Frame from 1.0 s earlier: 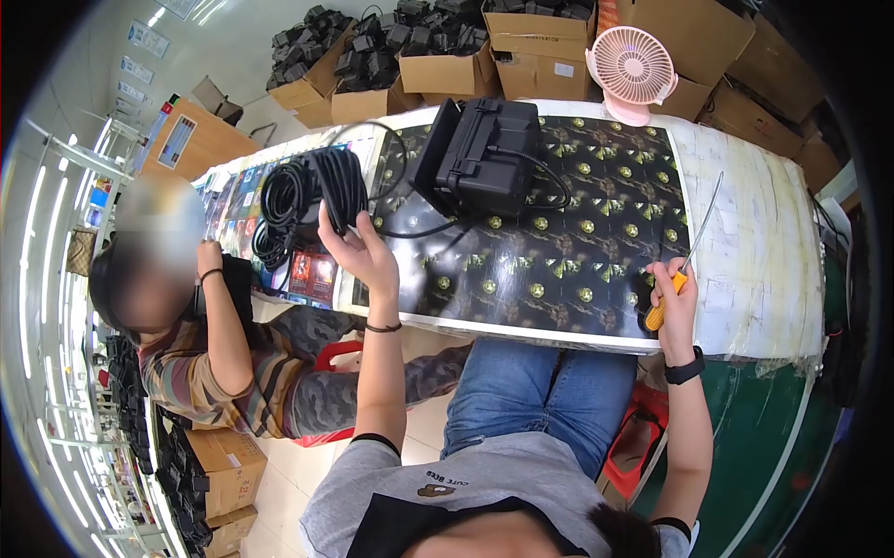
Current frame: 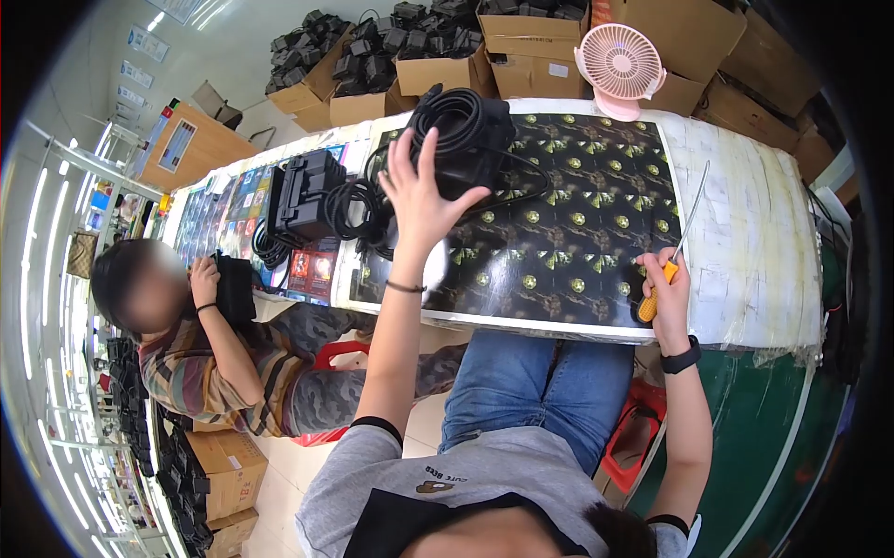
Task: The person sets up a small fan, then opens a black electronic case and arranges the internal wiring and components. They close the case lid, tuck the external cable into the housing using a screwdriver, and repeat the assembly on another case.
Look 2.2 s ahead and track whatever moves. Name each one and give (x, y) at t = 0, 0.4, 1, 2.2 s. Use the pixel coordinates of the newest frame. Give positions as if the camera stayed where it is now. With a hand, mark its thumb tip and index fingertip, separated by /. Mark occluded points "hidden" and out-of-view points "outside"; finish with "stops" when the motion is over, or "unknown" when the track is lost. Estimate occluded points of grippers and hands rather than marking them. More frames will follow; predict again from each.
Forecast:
yellow-handled screwdriver: (670, 265) (671, 265) (671, 264) (769, 264)
black electronic case: (468, 153) (468, 153) (468, 153) (406, 177)
large black cable coil: (450, 121) (450, 121) (450, 121) (357, 155)
smaller black cable coil: (356, 211) (398, 228) (280, 182) (296, 191)
left hand: (471, 184)/(423, 131) (407, 250)/(383, 204) (247, 198)/(245, 194) (402, 203)/(341, 181)
right hand: (649, 257)/(659, 263) (648, 256)/(659, 263) (648, 257)/(658, 263) (760, 243)/(760, 235)

